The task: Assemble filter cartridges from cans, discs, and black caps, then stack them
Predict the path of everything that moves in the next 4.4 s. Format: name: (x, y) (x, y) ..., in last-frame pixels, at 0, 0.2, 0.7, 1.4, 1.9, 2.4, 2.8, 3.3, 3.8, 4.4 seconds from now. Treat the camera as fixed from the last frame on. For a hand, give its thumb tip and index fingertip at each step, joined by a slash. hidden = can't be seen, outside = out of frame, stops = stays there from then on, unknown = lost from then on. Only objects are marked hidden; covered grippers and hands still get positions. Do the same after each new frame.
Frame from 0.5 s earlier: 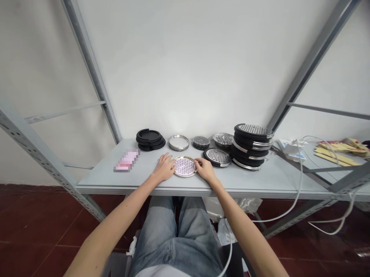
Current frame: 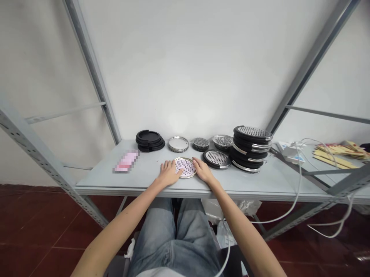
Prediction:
left hand: (183, 168)/(176, 161) (181, 165)/(178, 159) (177, 163)/(178, 160) (176, 162)/(177, 161) (176, 162)/(178, 161) (176, 162)/(178, 161) (176, 162)/(178, 161) (175, 162)/(178, 161) (174, 160)/(176, 159) (186, 178)/(178, 158)
right hand: (194, 160)/(192, 158) (198, 158)/(194, 160) (190, 159)/(187, 158) (186, 161)/(181, 161) (184, 160)/(182, 165) (184, 159)/(182, 163) (185, 158)/(182, 162) (184, 159)/(182, 163) (190, 154)/(185, 158) (190, 156)/(187, 160)

